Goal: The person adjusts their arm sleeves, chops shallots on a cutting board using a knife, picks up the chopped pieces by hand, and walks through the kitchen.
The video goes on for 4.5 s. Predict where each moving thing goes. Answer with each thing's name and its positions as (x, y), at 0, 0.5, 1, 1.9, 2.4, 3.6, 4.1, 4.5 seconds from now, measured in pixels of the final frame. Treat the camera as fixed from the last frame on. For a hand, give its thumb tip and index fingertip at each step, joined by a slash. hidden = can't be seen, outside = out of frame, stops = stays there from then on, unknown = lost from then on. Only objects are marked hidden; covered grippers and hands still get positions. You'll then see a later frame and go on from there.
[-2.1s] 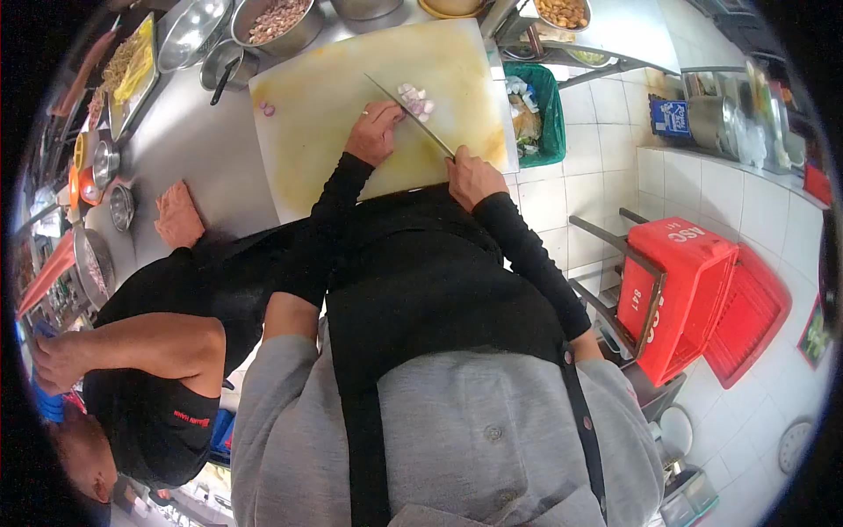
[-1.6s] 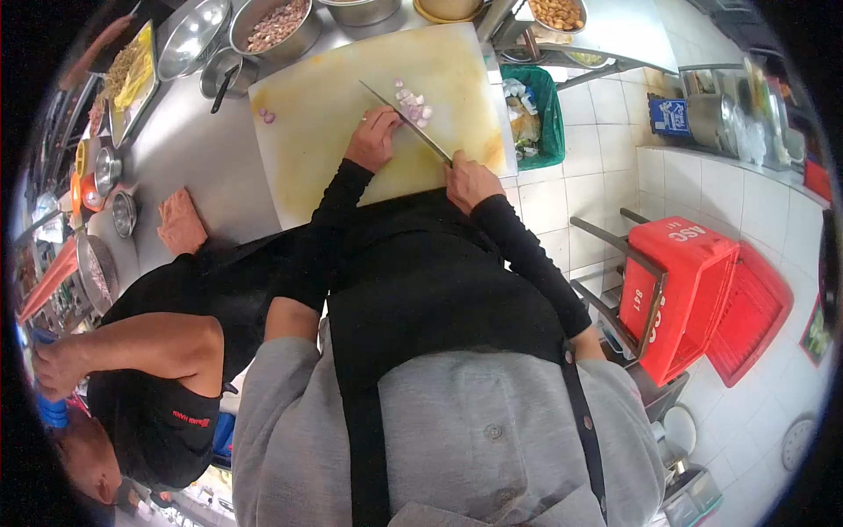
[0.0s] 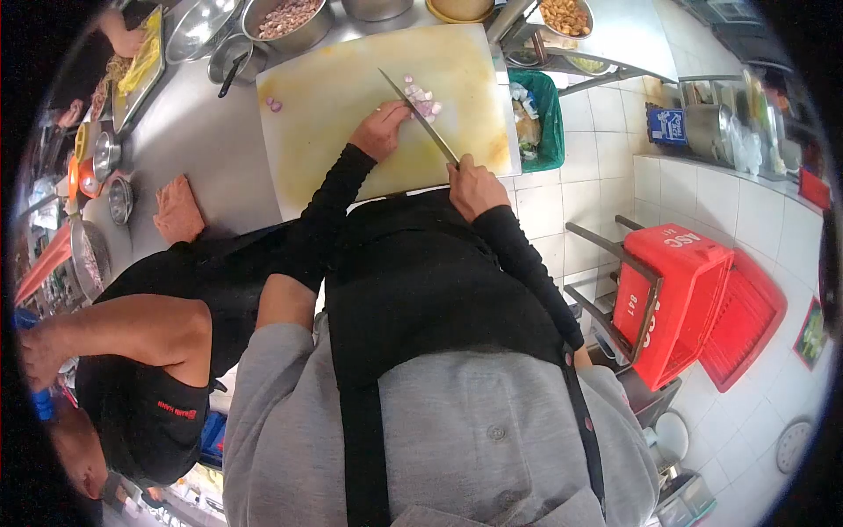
purple shallot half: (274, 105) (274, 105) (274, 105) (405, 121) stops
left hand: (397, 120)/(407, 110) (397, 119)/(408, 111) (378, 116)/(391, 98) (396, 118)/(401, 113) (399, 127)/(405, 123) (400, 125)/(404, 118) (402, 125)/(408, 118) (397, 130)/(410, 119)

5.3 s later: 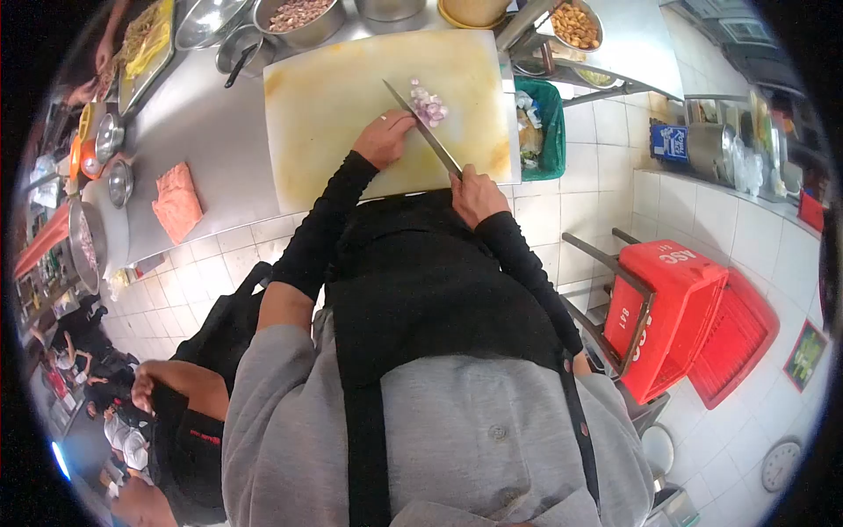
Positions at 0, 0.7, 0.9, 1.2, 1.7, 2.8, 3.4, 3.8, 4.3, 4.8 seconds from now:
chef's knife with black handle: (425, 132) (420, 130) (420, 129) (422, 129) (419, 130) (412, 129) (409, 128) (417, 130) stops
left hand: (401, 133)/(413, 121) (403, 133)/(406, 123) (401, 128)/(401, 117) (401, 128)/(403, 116) (394, 124)/(398, 118) (386, 124)/(397, 118) (391, 124)/(396, 119) (401, 120)/(401, 113) (396, 123)/(403, 118) (392, 125)/(408, 116)
right hand: (455, 176)/(470, 182) (447, 175)/(461, 180) (443, 176)/(457, 181) (443, 178)/(457, 181) (441, 178)/(456, 184) (438, 174)/(453, 182) (435, 175)/(450, 181) (441, 176)/(457, 184) stops

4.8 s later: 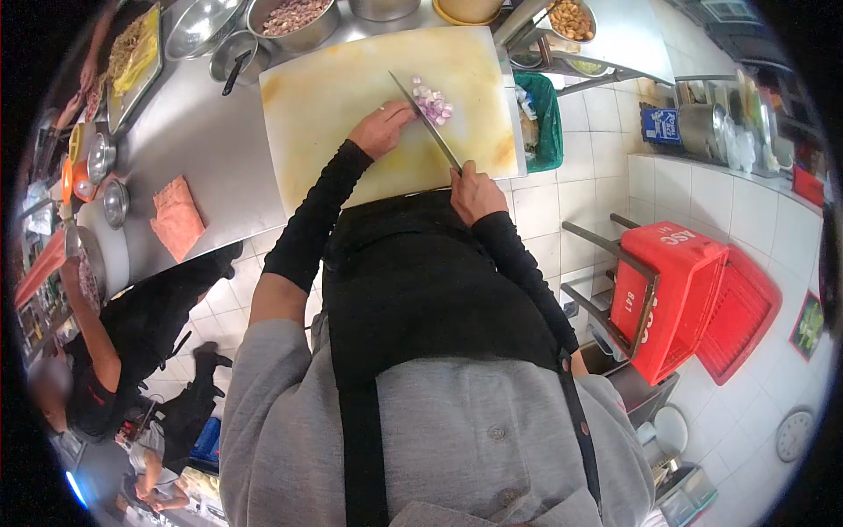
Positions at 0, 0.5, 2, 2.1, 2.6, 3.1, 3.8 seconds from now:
chef's knife with black handle: (428, 125) (427, 123) (421, 120) (423, 120) (462, 123) (472, 152) (477, 154)
left hand: (397, 125)/(413, 114) (398, 123)/(414, 114) (399, 125)/(412, 114) (400, 125)/(414, 114) (396, 137)/(411, 95) (424, 142)/(441, 98) (448, 138)/(471, 104)
right hand: (453, 172)/(470, 177) (453, 170)/(468, 175) (445, 166)/(460, 172) (445, 162)/(459, 167) (474, 177)/(478, 196) (514, 209)/(528, 201) (498, 210)/(510, 205)

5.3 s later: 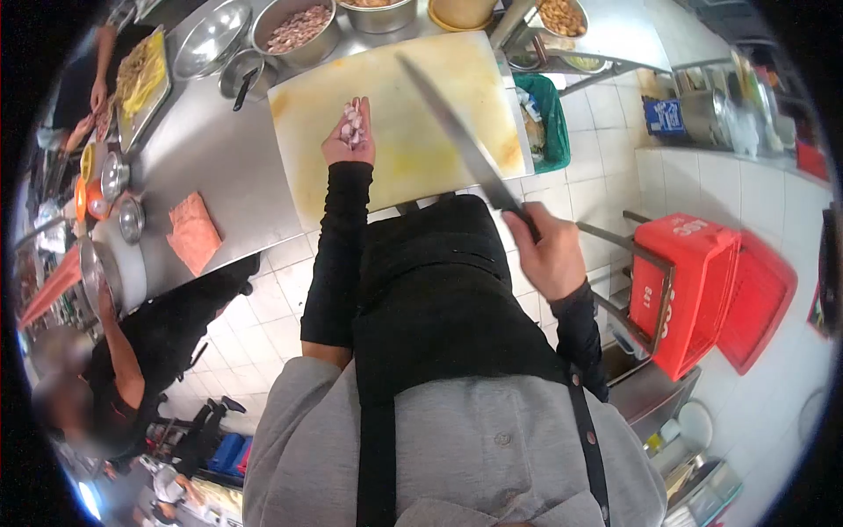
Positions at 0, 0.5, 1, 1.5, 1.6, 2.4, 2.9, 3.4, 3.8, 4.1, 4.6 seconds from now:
chef's knife with black handle: (464, 142) (466, 120) (436, 142) (463, 171) (466, 173) (442, 215) (434, 227) (462, 147) (430, 129) stops
pile of chopped shallots: (352, 125) (346, 163) (433, 226) (419, 212) (420, 210) (399, 229) (340, 178) (248, 192) (108, 242) hidden hidden
left hand: (340, 117)/(346, 103) (334, 155)/(340, 140) (430, 215)/(440, 209) (408, 195)/(427, 190) (410, 195)/(428, 190) (394, 212)/(408, 203) (327, 177)/(332, 159) (233, 198)/(234, 174) (97, 262)/(93, 242) (63, 276)/(67, 275) (78, 257)/(72, 257)
right hand: (511, 217)/(525, 224) (501, 166)/(513, 167) (489, 154)/(489, 143) (515, 200)/(512, 186) (517, 205)/(514, 191) (502, 230)/(489, 216) (513, 248)/(500, 233) (497, 192)/(498, 179) (431, 186)/(443, 173) (424, 186)/(438, 174) (419, 183)/(430, 172)

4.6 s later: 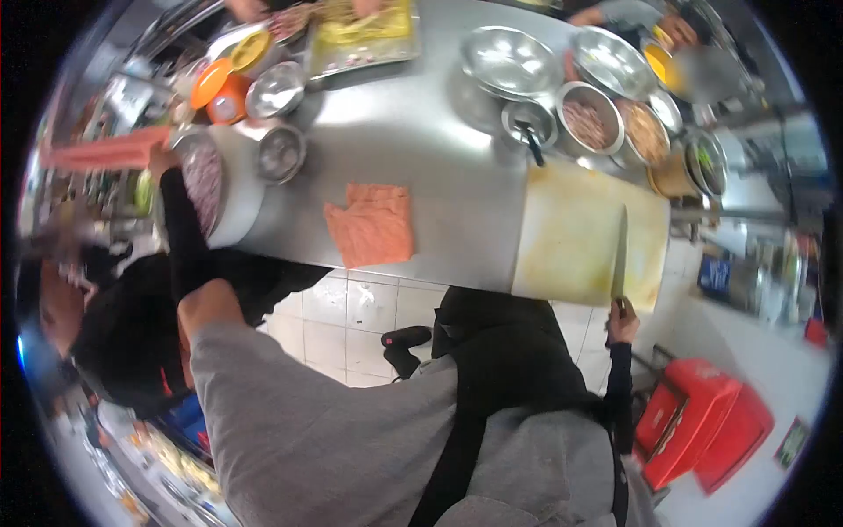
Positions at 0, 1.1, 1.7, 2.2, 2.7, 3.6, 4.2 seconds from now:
left hand: (167, 143)/(158, 138) (682, 317)/(692, 280) (686, 359)/(679, 351) (636, 337)/(632, 330) (626, 311)/(617, 307) (730, 318)/(727, 312) (758, 277)/(755, 272)
right hand: (614, 301)/(617, 295) (642, 302)/(649, 293) (609, 414)/(606, 411) (574, 423)/(570, 420) (651, 415)/(648, 412) unknown

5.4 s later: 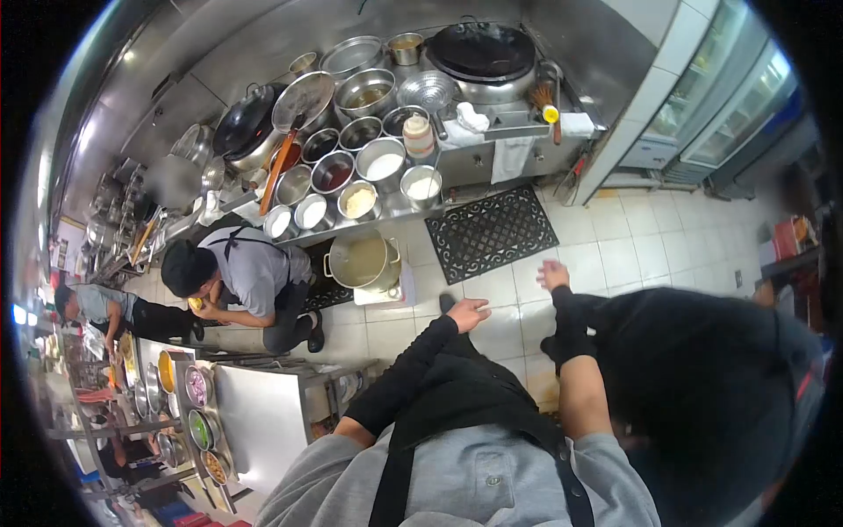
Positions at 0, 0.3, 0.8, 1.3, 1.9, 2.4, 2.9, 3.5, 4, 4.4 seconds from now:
white cloth towel: (511, 158) (511, 158) (512, 158) (514, 158) (513, 177) (515, 175) (512, 179) (514, 166) (511, 168) (507, 162)
left hand: (489, 312)/(486, 301) (495, 224)/(487, 220) (516, 185)/(507, 187) (515, 145)/(515, 153) (513, 162)/(504, 170) (519, 182)/(506, 192) (512, 178)/(498, 178) (515, 171)/(506, 171) (514, 153)/(505, 156) (516, 149)/(505, 150)
right hand: (544, 266)/(540, 262) (528, 246)/(526, 247) (549, 189)/(547, 188) (527, 150)/(526, 161) (547, 139)/(540, 141) (559, 138)/(550, 138) (582, 153)/(575, 155) (597, 192)/(593, 192) (592, 182)/(588, 183) (596, 203)/(592, 205)

